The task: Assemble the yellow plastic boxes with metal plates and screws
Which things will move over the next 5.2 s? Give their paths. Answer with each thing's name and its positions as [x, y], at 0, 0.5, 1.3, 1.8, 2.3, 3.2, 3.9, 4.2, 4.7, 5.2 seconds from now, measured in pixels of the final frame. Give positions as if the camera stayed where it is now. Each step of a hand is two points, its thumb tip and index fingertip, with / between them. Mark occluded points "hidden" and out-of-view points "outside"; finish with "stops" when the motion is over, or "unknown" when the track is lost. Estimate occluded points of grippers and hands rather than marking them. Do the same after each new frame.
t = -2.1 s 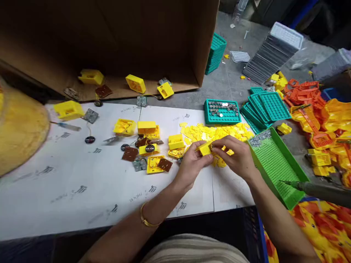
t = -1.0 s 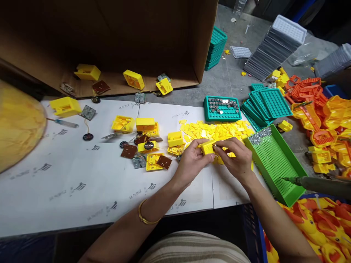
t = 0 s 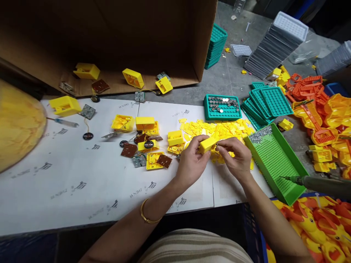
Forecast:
yellow plastic box with battery slot: [208, 144] [209, 145] [212, 147] [212, 148] [214, 154] [213, 151] [209, 150] [209, 151] [216, 158] [213, 151]
silver button battery: [216, 145] [210, 177] [210, 177] [209, 177] [230, 157] [225, 149] hidden hidden hidden [221, 150]
silver button battery: hidden hidden hidden hidden hidden [225, 107] [215, 146] stops
left hand: [210, 151]/[210, 138] [214, 149]/[210, 137] [215, 153]/[212, 140] [215, 155]/[213, 140] [220, 158]/[216, 145] [217, 154]/[213, 143] [214, 147]/[215, 143] [216, 150]/[215, 144] [222, 162]/[224, 153] [209, 146]/[213, 144]
right hand: [219, 147]/[217, 147] [224, 150]/[224, 149] [212, 184]/[209, 174] [207, 178]/[204, 175] [224, 155]/[222, 156] [225, 111]/[223, 109] [218, 149]/[216, 149] [216, 151]/[215, 153] [219, 164]/[217, 152] [228, 156]/[226, 153]

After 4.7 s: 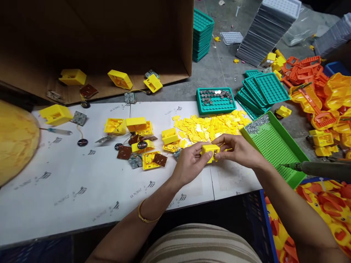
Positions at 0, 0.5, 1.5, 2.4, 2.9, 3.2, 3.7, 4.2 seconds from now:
yellow plastic box with battery slot: [211, 153] [207, 146] [215, 149] [217, 160] [220, 161] [223, 164] stops
small flat yellow battery cover: hidden hidden hidden hidden [238, 192] [237, 175] [223, 163] [223, 158]
silver button battery: hidden [209, 141] [216, 147] [216, 156] [218, 157] [222, 161] hidden hidden
silver button battery: [208, 139] [208, 138] [213, 144] [213, 156] [215, 157] [219, 160] hidden hidden
left hand: [217, 156]/[218, 147] [203, 141]/[207, 139] [214, 150]/[215, 143] [219, 160]/[219, 150] [215, 153]/[222, 150] [219, 158]/[225, 154] [222, 160]/[224, 155] [221, 156]/[223, 156]
right hand: [214, 157]/[212, 146] [222, 149]/[221, 147] [221, 156]/[219, 151] [235, 161]/[234, 159] [246, 201]/[241, 195] [242, 179]/[240, 175] [223, 163]/[223, 163] [338, 189]/[329, 171]

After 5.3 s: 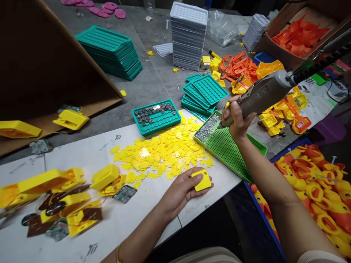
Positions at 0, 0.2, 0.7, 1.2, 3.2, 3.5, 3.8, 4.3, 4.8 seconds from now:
yellow plastic box with wired parts: [105, 177] [105, 177] [105, 177] [105, 177] [111, 178] [85, 185] [126, 195] [156, 213] [164, 224]
grey square circuit plate: [125, 194] [125, 194] [125, 194] [125, 194] [125, 194] [121, 189] [151, 196] [174, 194] [179, 201]
grey electric screwdriver: [262, 95] [260, 95] [261, 96] [249, 169] [251, 182] stops
left hand: [204, 176]/[204, 171] [203, 175]/[203, 170] [199, 173]/[200, 169] [200, 173]/[202, 168] [106, 196]/[123, 171] [84, 212]/[108, 178] [113, 189]/[132, 190] [147, 198]/[170, 215] [155, 208]/[174, 220]
right hand: [234, 102]/[232, 102] [234, 102]/[231, 104] [232, 104]/[231, 99] [241, 185]/[228, 165] unknown

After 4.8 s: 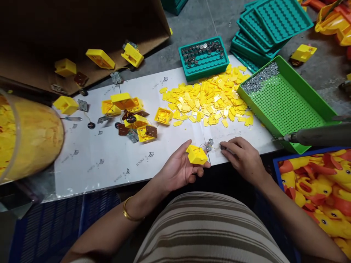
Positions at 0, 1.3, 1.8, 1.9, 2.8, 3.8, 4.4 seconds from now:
yellow plastic box with wired parts: [196, 155] [202, 158] [199, 155] [200, 155] [198, 159] [205, 158] [197, 150]
grey square circuit plate: [210, 145] [208, 140] [208, 135] [210, 134] [215, 140] [212, 144] [212, 151]
small round black speaker: [223, 147] [213, 150] [207, 157] [208, 157] hidden hidden [205, 152]
left hand: [190, 142]/[206, 154] [200, 158]/[214, 154] [202, 163]/[214, 142] [203, 163]/[215, 143] [211, 162]/[213, 152] [208, 158]/[207, 162] [199, 149]/[210, 137]
right hand: [226, 151]/[222, 145] [214, 152]/[214, 147] [210, 159]/[207, 157] [211, 159]/[207, 157] [224, 143]/[219, 122] [207, 146]/[210, 146] [211, 155]/[208, 152]

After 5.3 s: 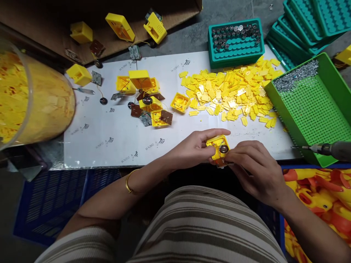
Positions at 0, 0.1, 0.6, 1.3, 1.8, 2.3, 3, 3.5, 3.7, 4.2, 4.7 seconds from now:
yellow plastic box with wired parts: [218, 148] [218, 149] [219, 152] [217, 151] [220, 147] [218, 148] [220, 144] [220, 144] stops
grey square circuit plate: [223, 164] [222, 165] [223, 170] [219, 161] [219, 155] [218, 151] [221, 146] stops
left hand: [217, 152]/[231, 134] [217, 151]/[230, 134] [226, 149]/[230, 135] [224, 157]/[229, 141] [217, 156]/[229, 136] [221, 152]/[225, 135] [226, 160]/[230, 131] [223, 157]/[229, 133] [223, 158]/[231, 132] [223, 154]/[231, 131] [226, 152]/[230, 132]
right hand: [232, 164]/[224, 161] [233, 165]/[223, 163] [234, 169]/[223, 168] [234, 167]/[222, 157] [233, 160]/[223, 152] [228, 152]/[220, 146] [233, 149]/[227, 144] [230, 152]/[228, 142] [232, 152]/[230, 142] [233, 154]/[228, 145] [230, 153]/[228, 143]

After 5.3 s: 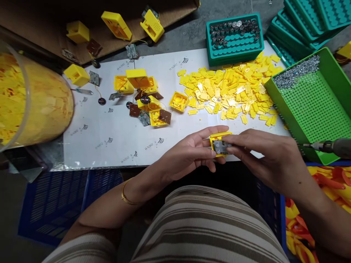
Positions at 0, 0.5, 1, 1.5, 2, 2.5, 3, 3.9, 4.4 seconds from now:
yellow plastic box with wired parts: [220, 143] [220, 142] [221, 140] [220, 141] [220, 139] [219, 139] [219, 145] [218, 140] [226, 134]
grey square circuit plate: [221, 147] [222, 144] [226, 146] [221, 144] [239, 138] [229, 147] [221, 145] [219, 141] [224, 134]
left hand: [220, 154]/[229, 130] [224, 155]/[228, 129] [224, 152]/[231, 129] [222, 157]/[230, 128] [227, 145]/[229, 128] [222, 145]/[226, 128] [226, 150]/[230, 132] [226, 141]/[226, 129] [224, 134]/[230, 130]
right hand: [233, 153]/[221, 144] [231, 146]/[225, 140] [236, 148]/[229, 140] [229, 143]/[223, 138] [243, 144]/[242, 135] [235, 151]/[231, 144] [232, 146]/[223, 137] [232, 147]/[225, 136] unknown

